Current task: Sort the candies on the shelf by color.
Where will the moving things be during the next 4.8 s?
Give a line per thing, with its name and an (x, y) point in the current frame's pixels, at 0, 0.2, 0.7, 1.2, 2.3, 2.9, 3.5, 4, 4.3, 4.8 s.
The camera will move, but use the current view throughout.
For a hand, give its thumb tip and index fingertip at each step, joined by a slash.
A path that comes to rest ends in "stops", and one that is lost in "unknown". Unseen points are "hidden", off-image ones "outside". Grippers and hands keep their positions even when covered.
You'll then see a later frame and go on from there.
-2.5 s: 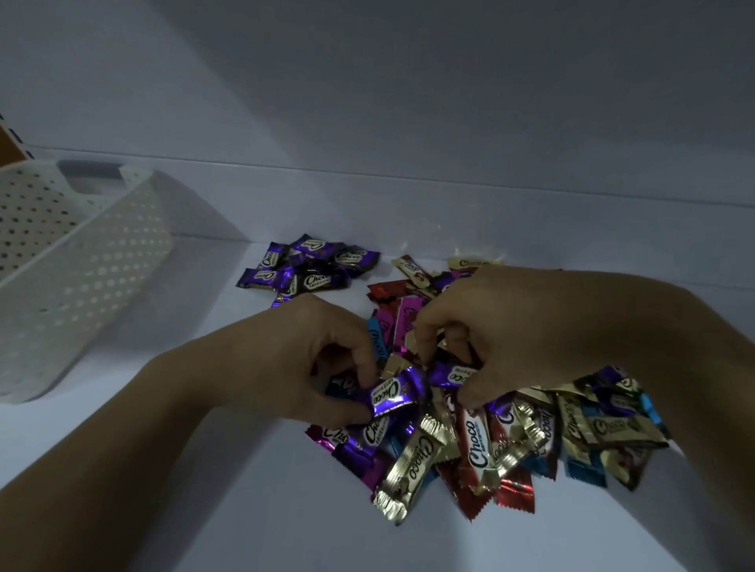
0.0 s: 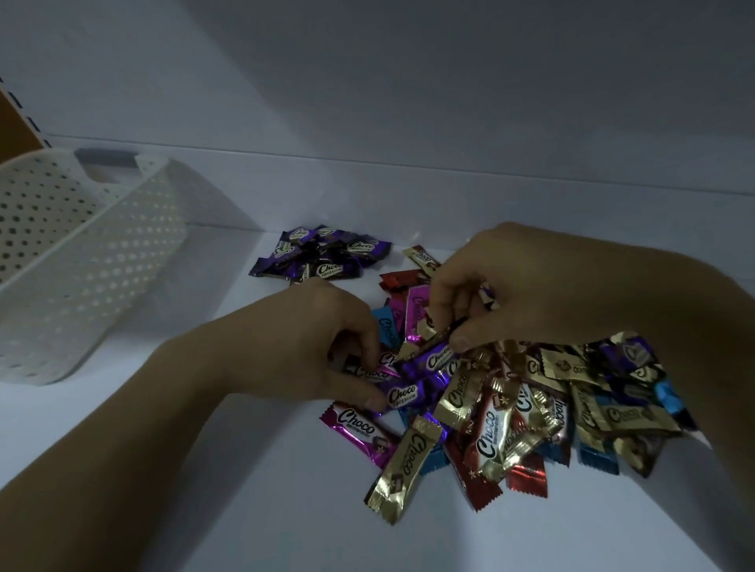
purple Choco candy: (401, 395) (398, 386) (331, 322) (291, 264) (283, 266) stops
purple Choco candy: (434, 359) (451, 331) (402, 278) (306, 231) (307, 237) (307, 237) hidden hidden hidden hidden
purple Choco candy: hidden (441, 371) (441, 371) (441, 371) (455, 366) (431, 325) (382, 268) (273, 246) (275, 245) (249, 250)
purple Choco candy: hidden hidden hidden hidden hidden (536, 280) (479, 272) (320, 238) (309, 248) (308, 248)
left hand: (388, 403)/(373, 365) (389, 409)/(386, 371) (305, 306)/(315, 303) (271, 254)/(254, 262) (449, 384)/(445, 352) (407, 308)/(415, 308) (349, 257)/(353, 258) (245, 242)/(244, 253) (250, 240)/(238, 260) (344, 274)/(353, 273)
right hand: (443, 354)/(435, 337) (457, 329)/(454, 308) (420, 274)/(419, 263) (321, 224)/(324, 221) (473, 350)/(457, 334) (537, 249)/(516, 247) (454, 255)/(453, 246) (330, 215)/(324, 208) (301, 217)/(305, 210) (443, 275)/(428, 265)

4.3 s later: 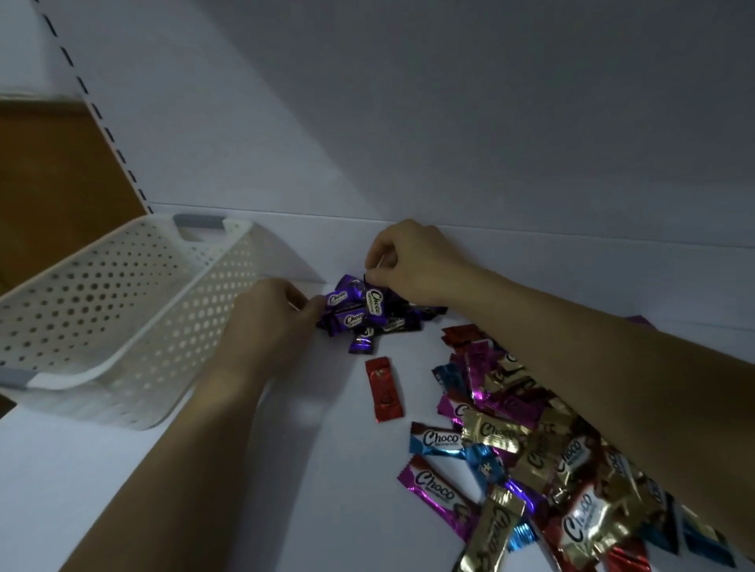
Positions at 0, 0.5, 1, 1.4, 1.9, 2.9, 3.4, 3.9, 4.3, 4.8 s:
purple Choco candy: (339, 298) (315, 303) (315, 303) (315, 303) (315, 303) hidden hidden hidden hidden hidden
purple Choco candy: (523, 494) (523, 494) (523, 494) (523, 475) (536, 448) (337, 275) (337, 291) (318, 303) stops
purple Choco candy: hidden hidden hidden (646, 335) (646, 335) (444, 290) (364, 287) stops
left hand: (319, 295)/(307, 314) (415, 332)/(424, 332) (542, 448)/(521, 422) (526, 505)/(516, 455) (523, 421)/(526, 419) (327, 288)/(327, 282) (331, 315)/(322, 304) (456, 355)/(465, 353) (485, 336)/(500, 328) (552, 319)/(552, 301)
right hand: (367, 275)/(370, 268) (514, 336)/(499, 326) (563, 350)/(551, 342) (546, 424)/(543, 415) (649, 277)/(622, 290) (444, 300)/(448, 289) (385, 295)/(388, 276) (572, 326)/(557, 319) (647, 305)/(609, 296) (628, 339)/(618, 328)

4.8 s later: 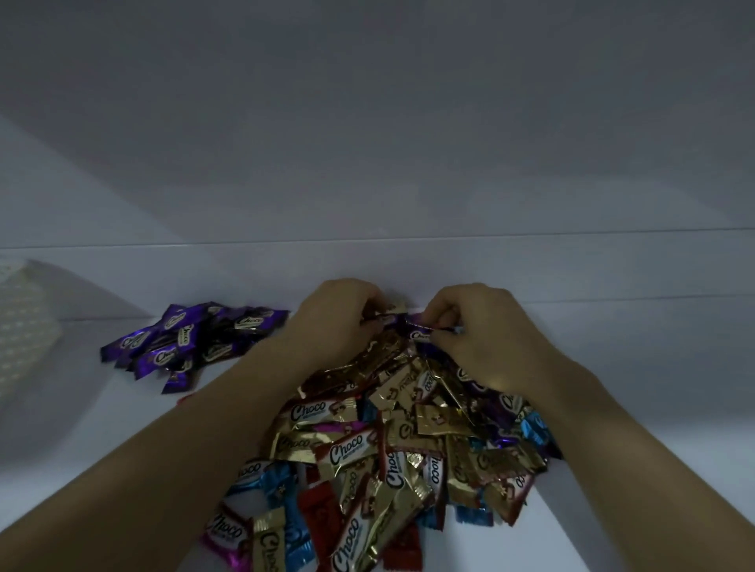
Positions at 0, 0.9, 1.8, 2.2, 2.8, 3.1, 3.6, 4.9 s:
purple Choco candy: (383, 318) (113, 325) (117, 352) (119, 364) (119, 364) (119, 364) (119, 364) hidden
purple Choco candy: (420, 329) (210, 311) (169, 336) (150, 347) (150, 347) (150, 347) (150, 347) hidden
purple Choco candy: hidden hidden hidden hidden hidden (424, 343) (393, 317) (115, 362)
purple Choco candy: hidden hidden hidden hidden hidden (476, 376) (470, 371) (141, 336)
left hand: (380, 319)/(381, 301) (117, 339)/(97, 345) (184, 367)/(183, 361) (329, 347)/(335, 324) (379, 366)/(397, 346) (415, 355)/(411, 321) (388, 339)/(387, 312) (113, 370)/(107, 384)
right hand: (434, 328)/(423, 320) (230, 302)/(238, 316) (318, 358)/(310, 355) (449, 305)/(426, 306) (455, 361)/(443, 344) (454, 328)/(449, 322) (464, 384)/(465, 355) (166, 320)/(179, 314)

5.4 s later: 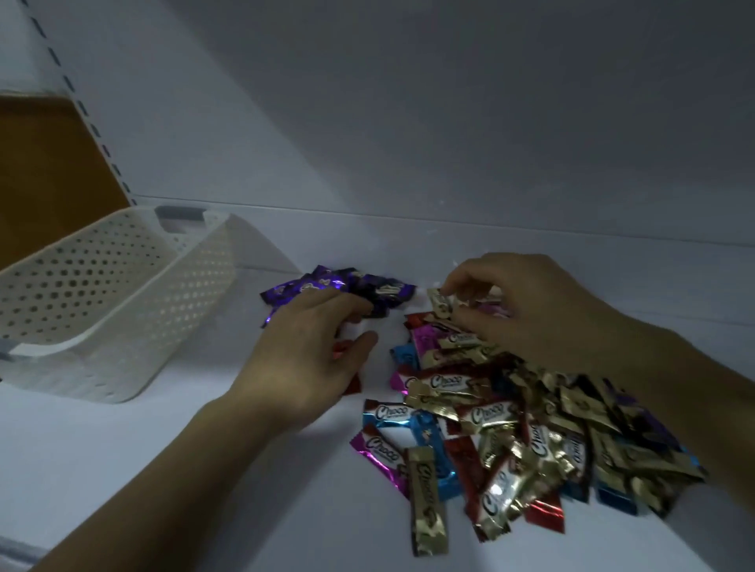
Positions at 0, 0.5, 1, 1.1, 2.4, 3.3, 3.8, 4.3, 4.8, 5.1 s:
purple Choco candy: hidden hidden (609, 361) (606, 362) (605, 325) (283, 307) hidden hidden hidden hidden
purple Choco candy: hidden (616, 375) (648, 364) (658, 362) (660, 294) (319, 277) stops
purple Choco candy: hidden hidden hidden hidden hidden hidden hidden (580, 335) (572, 340) (589, 305)
left hand: (375, 332)/(374, 310) (574, 340)/(578, 322) (595, 342)/(584, 337) (610, 345)/(587, 341) (594, 339)/(580, 323) (280, 313)/(276, 325) (326, 322)/(325, 314) (550, 315)/(550, 298) (549, 326)/(565, 317) (578, 317)/(571, 296)
right hand: (462, 311)/(449, 296) (624, 338)/(610, 339) (646, 367)/(637, 351) (665, 360)/(661, 350) (680, 300)/(675, 294) (336, 271)/(338, 268) (395, 288)/(401, 286) (651, 313)/(630, 306) (703, 380)/(666, 364) (676, 414)/(666, 395)

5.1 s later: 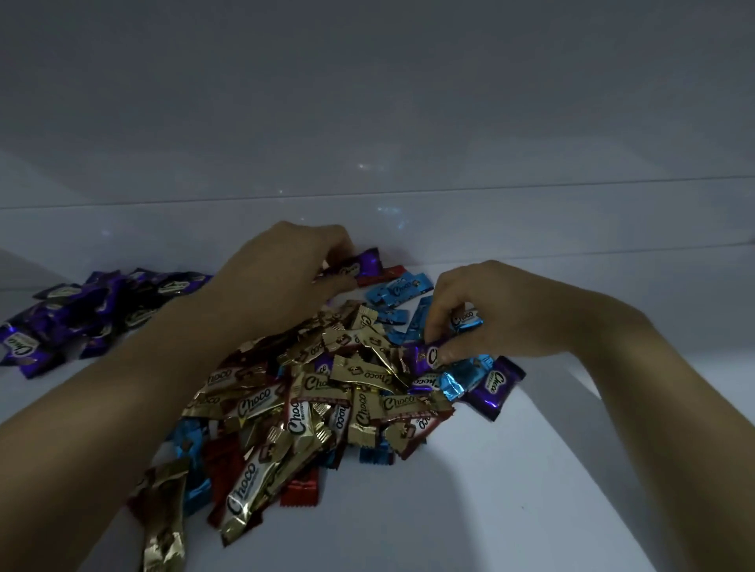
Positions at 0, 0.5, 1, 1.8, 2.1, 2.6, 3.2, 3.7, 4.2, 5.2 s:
purple Choco candy: (354, 267) (271, 315) (15, 295) outside outside outside hidden hidden hidden hidden
purple Choco candy: (427, 357) (363, 293) (161, 290) (57, 300) (58, 292) (58, 292) hidden hidden hidden hidden
purple Choco candy: hidden (422, 383) (422, 383) (422, 383) (422, 383) (422, 383) (425, 383) (429, 376) (386, 293) outside
purple Choco candy: (495, 384) (495, 384) (495, 384) (495, 384) (495, 384) (495, 384) (491, 387) (485, 358) (436, 280) (45, 300)
left hand: (355, 280)/(350, 260) (248, 329)/(262, 301) (16, 319)/(14, 317) outside (57, 347)/(59, 340) (333, 292)/(339, 268) (418, 379)/(427, 366) (440, 382)/(443, 354) (395, 306)/(387, 281) outside
right hand: (435, 355)/(426, 340) (374, 302)/(371, 292) (180, 289)/(172, 284) (47, 293)/(74, 287) (162, 328)/(151, 300) (425, 276)/(401, 272) (496, 394)/(476, 372) (490, 367)/(487, 348) (440, 280)/(448, 280) (55, 293)/(54, 288)

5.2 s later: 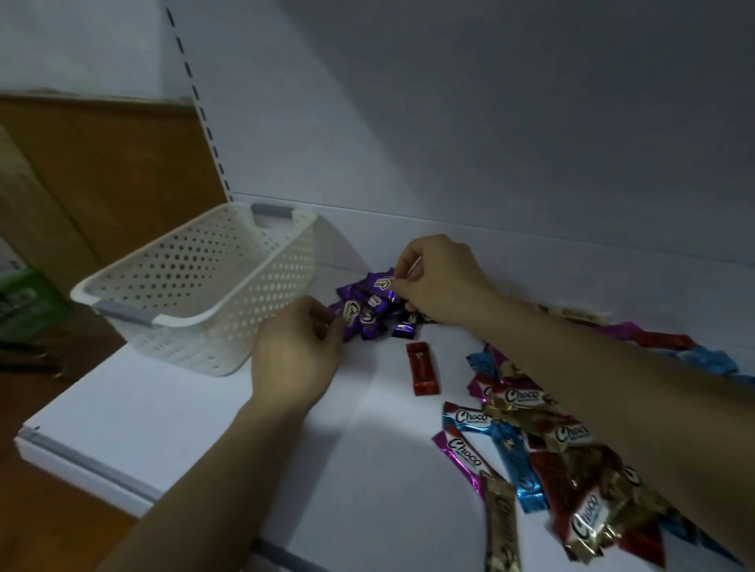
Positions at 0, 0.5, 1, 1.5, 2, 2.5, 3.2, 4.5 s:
purple Choco candy: (349, 314) (362, 328) (362, 328) (362, 328) (362, 328) (362, 328) (362, 328) hidden
purple Choco candy: hidden hidden (659, 423) (676, 433) (665, 426) (655, 380) (620, 362) (338, 334)
purple Choco candy: hidden hidden hidden (737, 440) (720, 437) (738, 450) (718, 405) (357, 299)
left hand: (339, 317)/(332, 326) (372, 332)/(365, 331) (624, 347)/(621, 321) (662, 423)/(671, 414) (663, 438)/(678, 404) (643, 379)/(692, 355) (614, 358)/(627, 346) (343, 343)/(339, 338)
right hand: (395, 282)/(400, 279) (456, 300)/(464, 293) (736, 347)/(710, 336) (743, 435)/(705, 415) (724, 443)/(695, 413) (722, 428)/(695, 398) (726, 386)/(727, 382) (388, 290)/(405, 286)

